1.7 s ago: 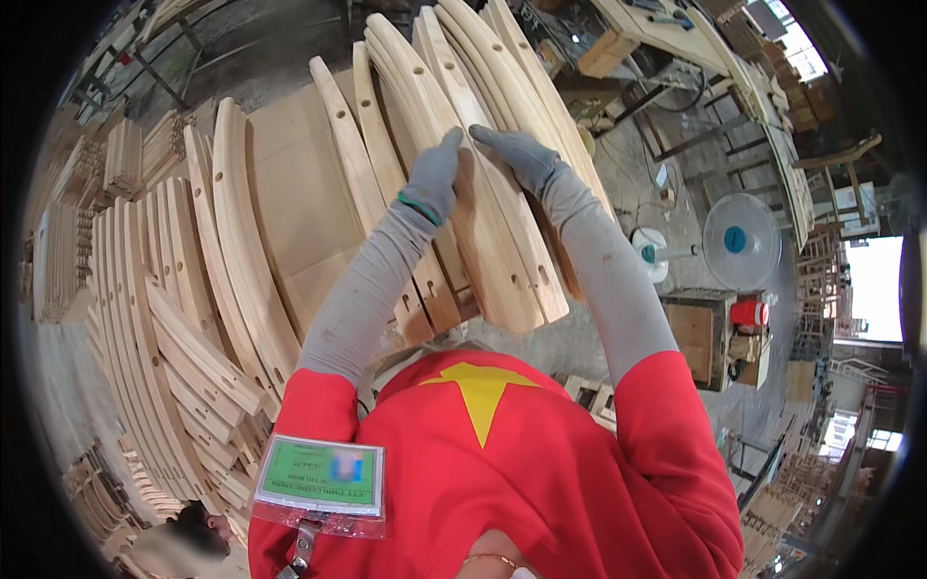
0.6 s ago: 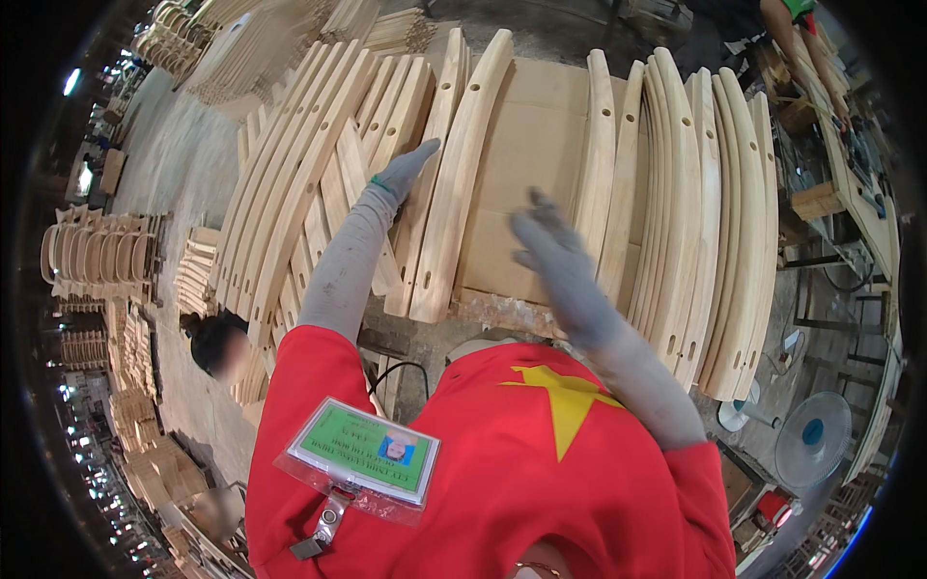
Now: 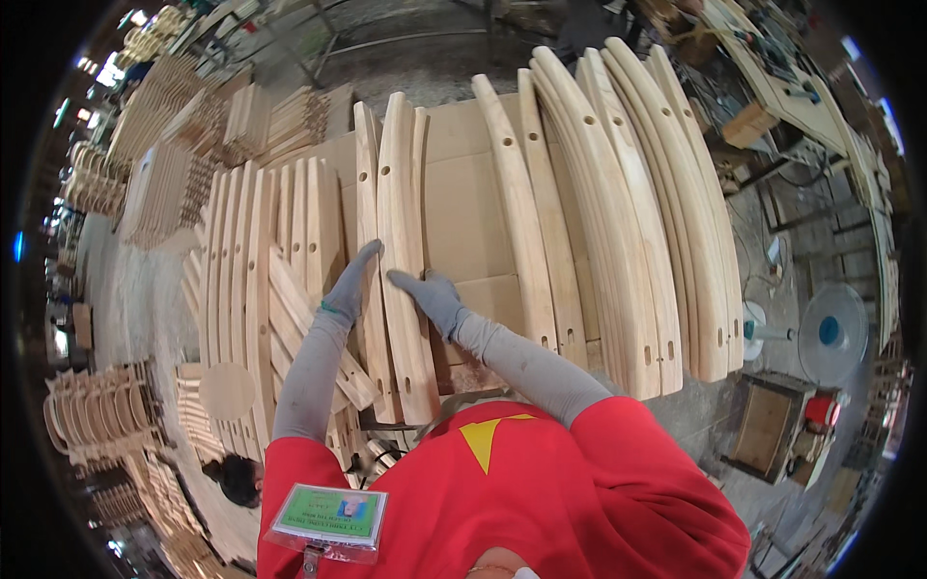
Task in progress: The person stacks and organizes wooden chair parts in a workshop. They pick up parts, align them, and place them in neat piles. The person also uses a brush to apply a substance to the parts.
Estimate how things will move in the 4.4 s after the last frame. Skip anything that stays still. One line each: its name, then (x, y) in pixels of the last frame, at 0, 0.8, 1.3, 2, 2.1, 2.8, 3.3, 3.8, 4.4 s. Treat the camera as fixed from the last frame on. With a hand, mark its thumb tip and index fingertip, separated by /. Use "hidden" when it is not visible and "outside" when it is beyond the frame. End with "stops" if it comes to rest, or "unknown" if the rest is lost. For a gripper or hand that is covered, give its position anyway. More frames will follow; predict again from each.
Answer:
bundle of curved wooden chair parts: (391, 249) (403, 164) (525, 205) (542, 232) (551, 235) (550, 217) stops
left hand: (376, 243)/(382, 240) (383, 196)/(398, 185) (510, 191)/(516, 184) (543, 232)/(536, 223) (553, 269)/(549, 262) (496, 274)/(502, 262) (500, 276)/(454, 258) (516, 250)/(447, 236) (497, 149)/(520, 156)
right hand: (391, 277)/(418, 280) (397, 241)/(473, 172) (520, 217)/(532, 197) (570, 267)/(578, 277) (571, 322)/(585, 310) (621, 422)/(626, 411) (773, 330)/(766, 319) (782, 303)/(772, 294) (756, 363)/(750, 355)

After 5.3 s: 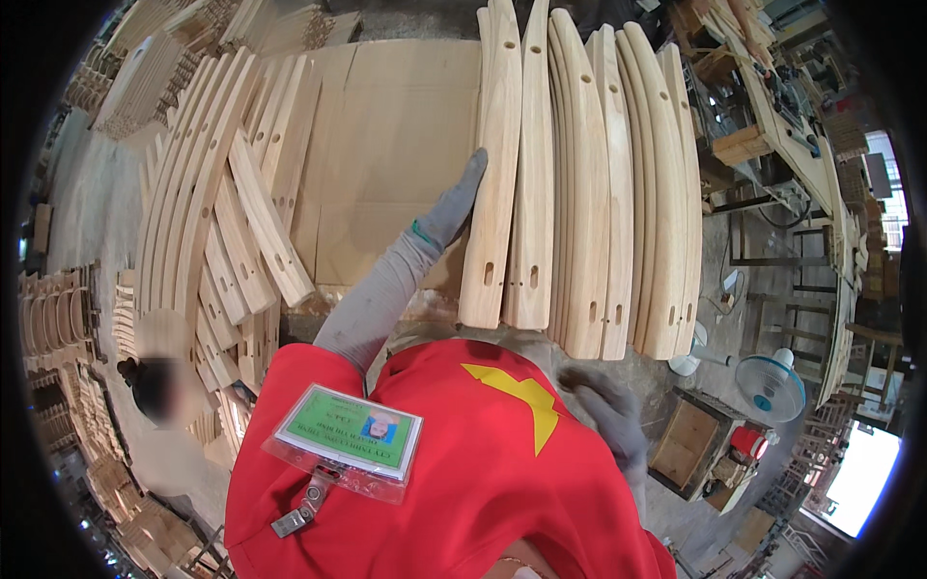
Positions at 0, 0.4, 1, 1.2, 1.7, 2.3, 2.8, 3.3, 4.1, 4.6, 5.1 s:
glue cup with flat handle: (697, 212) (697, 212) (697, 212) (697, 212) (697, 212) (697, 212) (697, 212) (675, 259) (656, 242) (665, 235) (660, 227)
thin wooden glue brush: hidden hidden hidden hidden hidden hidden hidden (808, 202) (821, 290) (795, 325) (795, 286)
left hand: (477, 153)/(498, 158) (489, 152)/(503, 160) (487, 149)/(504, 161) (474, 135)/(499, 159) (423, 130)/(420, 102) (576, 247)/(522, 202) (694, 312)/(679, 264) (753, 268)/(747, 249) (763, 317)/(749, 244) (777, 325)/(764, 247) (760, 305)/(752, 225)
right hand: (582, 387)/(572, 370) (515, 315)/(519, 309) (507, 312)/(507, 307) (509, 340)/(512, 324) (652, 382)/(647, 369) (692, 267)/(688, 253) (671, 167)/(665, 155) (813, 215)/(793, 195) (800, 307)/(803, 293) (790, 332)/(797, 323) (793, 292)/(796, 280)

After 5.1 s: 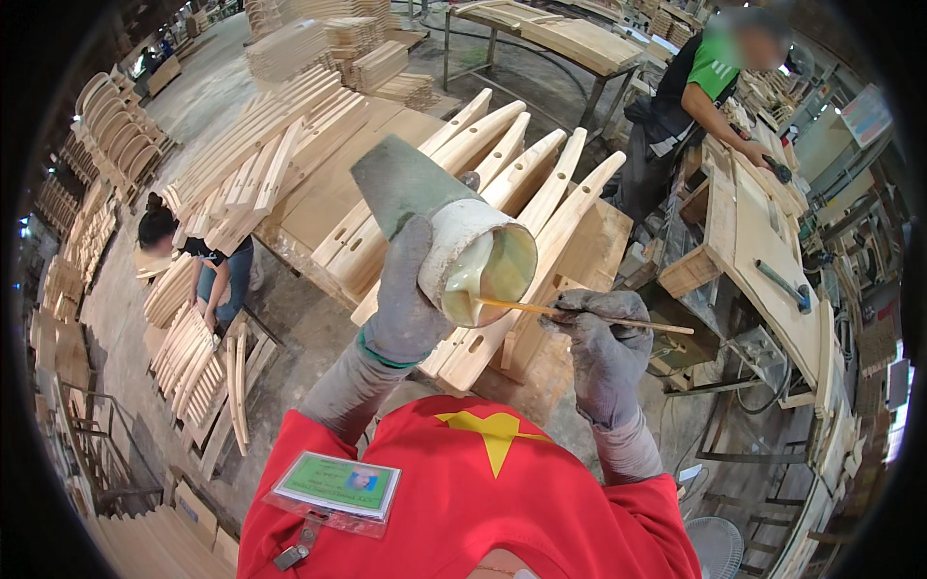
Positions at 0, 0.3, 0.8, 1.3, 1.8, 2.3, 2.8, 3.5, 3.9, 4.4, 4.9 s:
glue cup with flat handle: (471, 255) (469, 245) (506, 240) (498, 245) (497, 243) (479, 225) (456, 225) (471, 254) (486, 276) (487, 282) (499, 268)
thin wooden glue brush: (582, 316) (582, 323) (615, 137) (574, 131) (568, 132) (588, 183) (580, 339) (626, 191) (615, 151) (602, 150) (632, 174)
left hand: (399, 214)/(461, 189) (426, 193)/(471, 179) (488, 192)/(512, 192) (483, 194)/(507, 197) (483, 196)/(506, 196) (454, 182)/(487, 175) (395, 203)/(454, 171) (457, 205)/(495, 203) (479, 229)/(505, 230) (473, 230)/(502, 229) (484, 223)/(518, 226)
right hand: (578, 324)/(587, 309) (580, 312)/(583, 301) (593, 143)/(597, 145) (560, 142)/(570, 146) (556, 145)/(567, 145) (595, 178)/(598, 174) (565, 339)/(577, 324) (634, 194)/(636, 189) (598, 158)/(605, 157) (589, 158)/(597, 153) (618, 176)/(623, 171)

